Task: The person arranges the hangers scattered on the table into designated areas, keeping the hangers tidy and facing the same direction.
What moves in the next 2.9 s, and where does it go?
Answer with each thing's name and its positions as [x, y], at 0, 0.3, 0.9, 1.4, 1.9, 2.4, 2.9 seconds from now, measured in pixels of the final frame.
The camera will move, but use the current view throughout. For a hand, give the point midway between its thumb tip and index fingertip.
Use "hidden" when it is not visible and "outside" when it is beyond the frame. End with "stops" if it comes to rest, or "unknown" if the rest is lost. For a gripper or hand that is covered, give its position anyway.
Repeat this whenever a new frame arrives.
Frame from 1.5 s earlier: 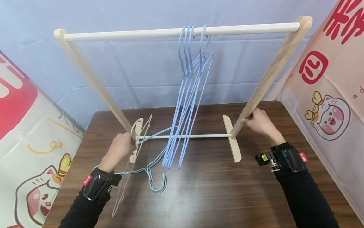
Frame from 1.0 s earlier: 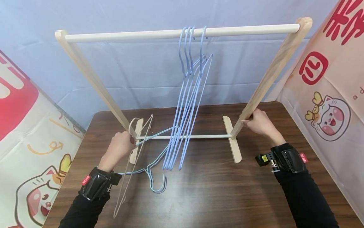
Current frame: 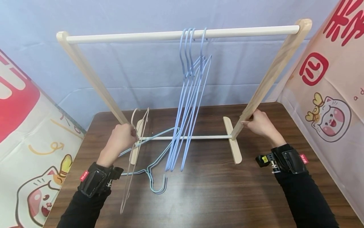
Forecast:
beige hanger: [136, 152] [137, 148] [142, 136] [148, 129] [152, 122] [159, 114] hidden
left hand: [139, 139] [140, 135] [147, 122] [153, 114] [157, 106] [166, 96] unknown

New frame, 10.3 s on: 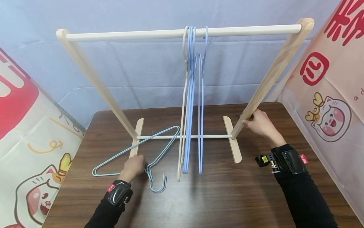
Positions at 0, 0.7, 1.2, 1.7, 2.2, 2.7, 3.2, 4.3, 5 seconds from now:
mint green hanger: [145, 155] [144, 153] [143, 151] [142, 150] [140, 149] [141, 147] [141, 142] [138, 150] [139, 141]
left hand: [147, 165] [144, 164] [144, 162] [144, 161] [147, 159] [146, 154] [142, 150] [139, 143] [140, 132]

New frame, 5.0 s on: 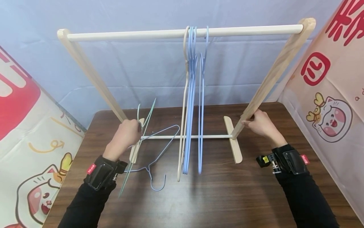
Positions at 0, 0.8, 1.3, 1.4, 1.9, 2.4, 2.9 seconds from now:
mint green hanger: [140, 141] [149, 123] [156, 114] [158, 110] [167, 104] [172, 100] hidden
left hand: [141, 132] [152, 115] [159, 105] [161, 102] [171, 91] [176, 82] unknown

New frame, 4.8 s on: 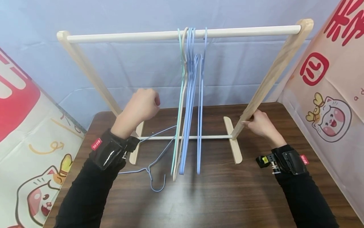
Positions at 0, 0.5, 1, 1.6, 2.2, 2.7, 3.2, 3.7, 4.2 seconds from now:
blue hanger: [146, 156] [146, 156] [146, 156] [146, 156] [145, 156] [145, 155] [142, 151] [140, 145] [137, 145]
left hand: [161, 107] [154, 128] [146, 152] [147, 166] [147, 168] [146, 166] [145, 161] [143, 153] [141, 146]

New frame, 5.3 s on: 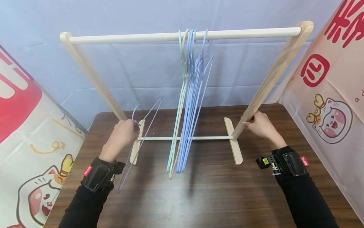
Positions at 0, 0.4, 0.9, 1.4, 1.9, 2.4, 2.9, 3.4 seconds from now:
blue hanger: [140, 136] [141, 131] [144, 122] [149, 111] [158, 97] [162, 93] [167, 95] hidden
left hand: [137, 133] [141, 125] [144, 116] [146, 105] [155, 90] [164, 81] [169, 81] unknown

